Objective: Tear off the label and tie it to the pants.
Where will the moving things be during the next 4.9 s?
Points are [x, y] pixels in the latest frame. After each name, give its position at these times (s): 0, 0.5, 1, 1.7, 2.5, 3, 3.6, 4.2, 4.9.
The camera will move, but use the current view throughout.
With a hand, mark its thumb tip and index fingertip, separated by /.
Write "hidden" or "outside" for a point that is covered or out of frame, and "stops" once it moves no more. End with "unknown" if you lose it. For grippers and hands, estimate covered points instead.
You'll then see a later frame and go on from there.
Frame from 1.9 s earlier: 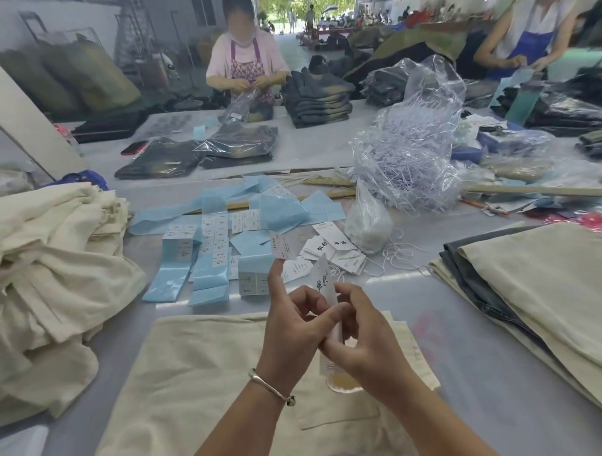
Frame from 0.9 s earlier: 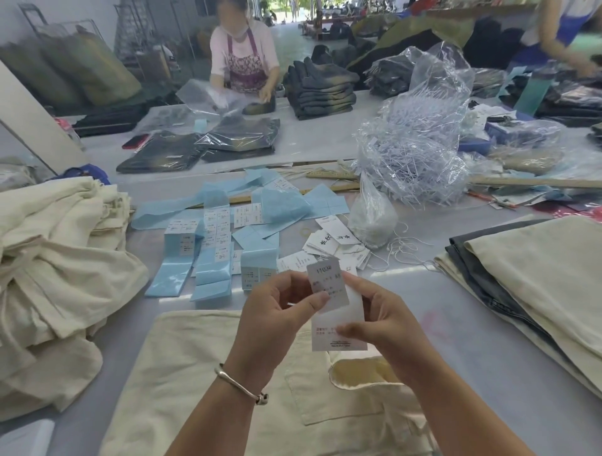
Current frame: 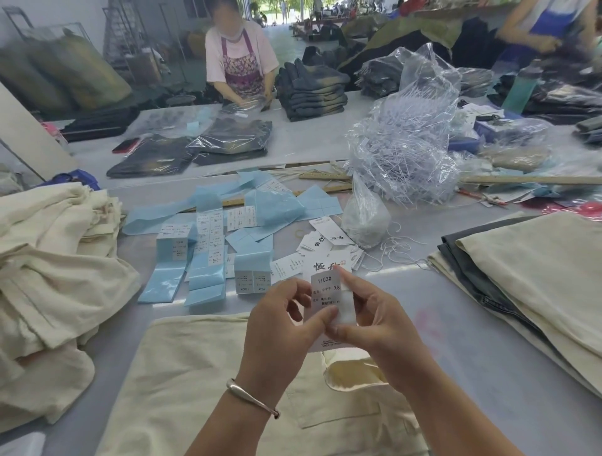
white hang tag: [330, 305] [332, 298] [339, 304] [341, 309] [328, 285] [328, 285] [328, 323] [321, 340] [324, 342]
small white size sticker: [325, 291] [331, 287] [340, 310] [341, 312] [328, 285] [328, 285] [329, 321] [321, 339] hidden
white tag string: hidden hidden hidden hidden [379, 245] [366, 277] [347, 265] [333, 283] [319, 284]
left hand: [335, 310]/[318, 300] [328, 303]/[304, 266] [336, 317]/[310, 263] [349, 296]/[347, 299] [321, 275]/[330, 275] [322, 273]/[332, 277] [323, 305]/[324, 290] [310, 306]/[317, 308] [303, 289]/[320, 288]
right hand: [328, 334]/[330, 270] [328, 322]/[329, 268] [333, 298]/[348, 251] [361, 269]/[360, 262] [370, 254]/[369, 256] [369, 279]/[369, 277] [348, 266]/[349, 269] [336, 284]/[334, 291] [323, 284]/[321, 295]

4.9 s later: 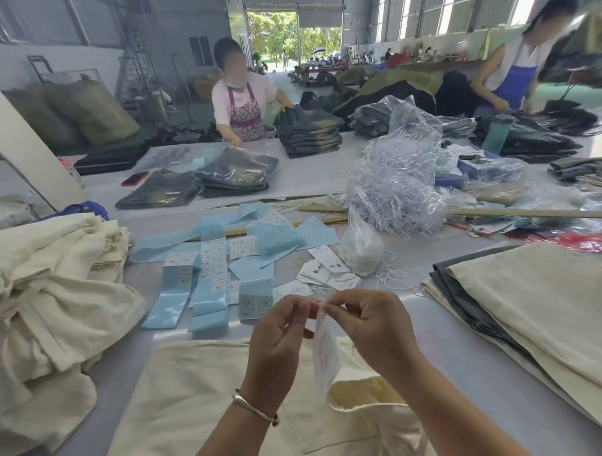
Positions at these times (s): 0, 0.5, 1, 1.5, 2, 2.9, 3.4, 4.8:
white hang tag: [325, 355] [366, 359] [428, 376] [412, 358] [401, 351] [398, 354] [374, 349] hidden
white tag string: [320, 303] [343, 304] [371, 318] [333, 376] [331, 384] [327, 380] [339, 363] [326, 356]
left hand: [306, 307]/[321, 306] [331, 302]/[335, 306] [358, 324]/[362, 328] [328, 381]/[332, 386] [327, 381]/[331, 385] [326, 383]/[330, 390] [314, 368]/[314, 375] [314, 363]/[316, 359]
right hand: [324, 303]/[322, 312] [363, 309]/[351, 273] [382, 314]/[384, 320] [336, 365]/[334, 370] [335, 378]/[328, 385] [326, 381]/[326, 383] [364, 356]/[357, 331] [337, 349]/[339, 353]

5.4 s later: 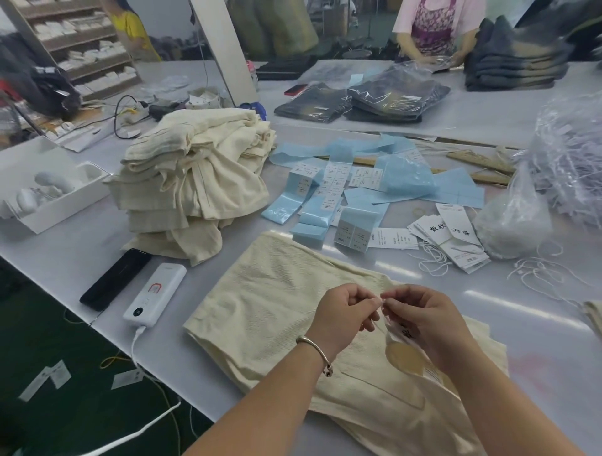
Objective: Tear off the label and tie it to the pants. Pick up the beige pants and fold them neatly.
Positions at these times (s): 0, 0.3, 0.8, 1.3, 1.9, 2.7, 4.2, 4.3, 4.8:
white hang tag: [409, 338] [410, 339] [423, 333] [435, 326] hidden hidden hidden hidden hidden
white tag string: [382, 303] [380, 303] [379, 329] hidden hidden hidden hidden hidden hidden
beige pants: [343, 343] [343, 343] [343, 343] [343, 343] [324, 345] hidden hidden hidden hidden
beige pants: [190, 132] [190, 132] [190, 132] [190, 132] [190, 132] [190, 132] [190, 132] [190, 132] [153, 121]
left hand: [378, 299]/[378, 304] [377, 298]/[378, 304] [380, 328]/[372, 320] [268, 281]/[254, 262] [284, 284]/[287, 282] unknown
right hand: [385, 305]/[382, 300] [381, 306]/[380, 300] [375, 331]/[374, 300] [395, 349]/[413, 339] [429, 391]/[463, 400] unknown

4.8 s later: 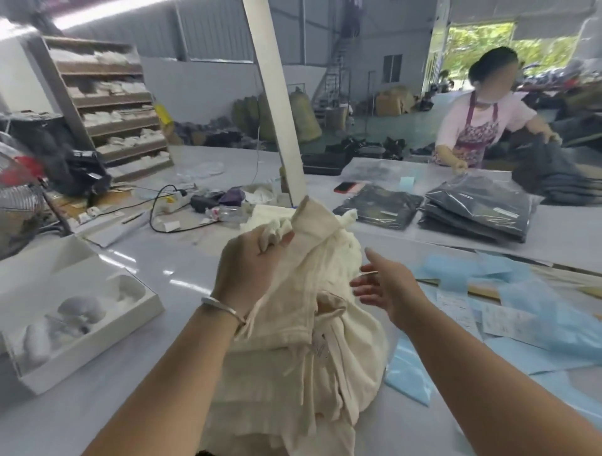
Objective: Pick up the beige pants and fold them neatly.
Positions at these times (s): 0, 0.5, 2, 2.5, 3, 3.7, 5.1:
beige pants: [292, 273] [304, 297] hidden hidden hidden hidden outside
left hand: [292, 229]/[277, 254] [240, 276]/[236, 290] unknown
right hand: [362, 250]/[358, 275] [329, 283]/[322, 281] unknown

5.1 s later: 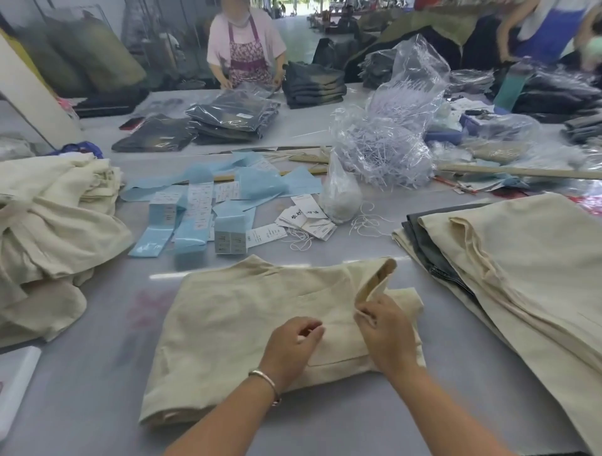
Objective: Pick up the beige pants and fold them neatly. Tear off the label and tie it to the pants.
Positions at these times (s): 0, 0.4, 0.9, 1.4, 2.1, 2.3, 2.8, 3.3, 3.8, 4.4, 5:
beige pants: [282, 329] [271, 336] [262, 342] [264, 345] [259, 348] [259, 347] [262, 344] [258, 345] [276, 346] [298, 322] [298, 322]
left hand: [320, 329]/[324, 327] [335, 300]/[333, 310] [334, 288]/[347, 284] [339, 292]/[332, 246] [357, 301]/[365, 284] [330, 309]/[350, 300] [397, 314]/[381, 291] [392, 310]/[384, 309] [304, 291]/[303, 290] [162, 237]/[158, 235] [189, 241]/[176, 229]
right hand: [360, 316]/[356, 310] [393, 317]/[389, 310] [394, 309]/[404, 314] [394, 325]/[383, 326] [388, 329]/[393, 322] [389, 324]/[382, 319] [400, 294]/[391, 300] [406, 300]/[389, 304] [361, 275]/[357, 267] [198, 257]/[206, 258] [201, 230]/[205, 223]

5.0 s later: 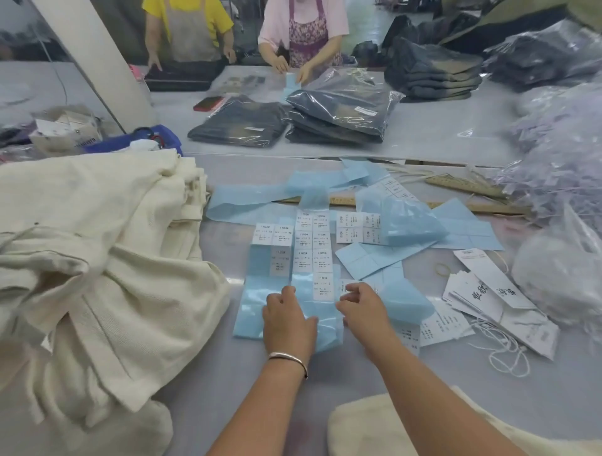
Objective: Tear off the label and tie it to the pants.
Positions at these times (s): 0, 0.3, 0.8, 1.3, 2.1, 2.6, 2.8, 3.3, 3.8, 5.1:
blue sticker backing strip: [313, 252] [306, 254] [300, 261] [309, 263] [300, 260] [327, 260] [305, 257] stops
small white size sticker: [324, 287] [320, 279] [322, 315] [322, 311] [318, 312] [257, 290] [264, 310] [494, 394] [595, 373] [590, 413]
white hang tag: [495, 279] [495, 279] [495, 279] [495, 279] [495, 279] [495, 279] [495, 279] [495, 279] [490, 277] [546, 327]
left hand: [313, 313]/[293, 289] [309, 311]/[301, 293] [276, 332]/[293, 308] [319, 303]/[310, 287] [305, 299]/[305, 301] [242, 292]/[240, 292] [246, 302]/[240, 302] [461, 369]/[459, 323] [569, 386]/[562, 351] outside
right hand: [339, 303]/[342, 288] [329, 294]/[331, 295] [325, 285]/[319, 291] [330, 285]/[325, 288] [318, 285]/[311, 283] [322, 280]/[328, 282] [327, 282]/[347, 267] [553, 365]/[548, 353] [510, 305]/[511, 281] outside

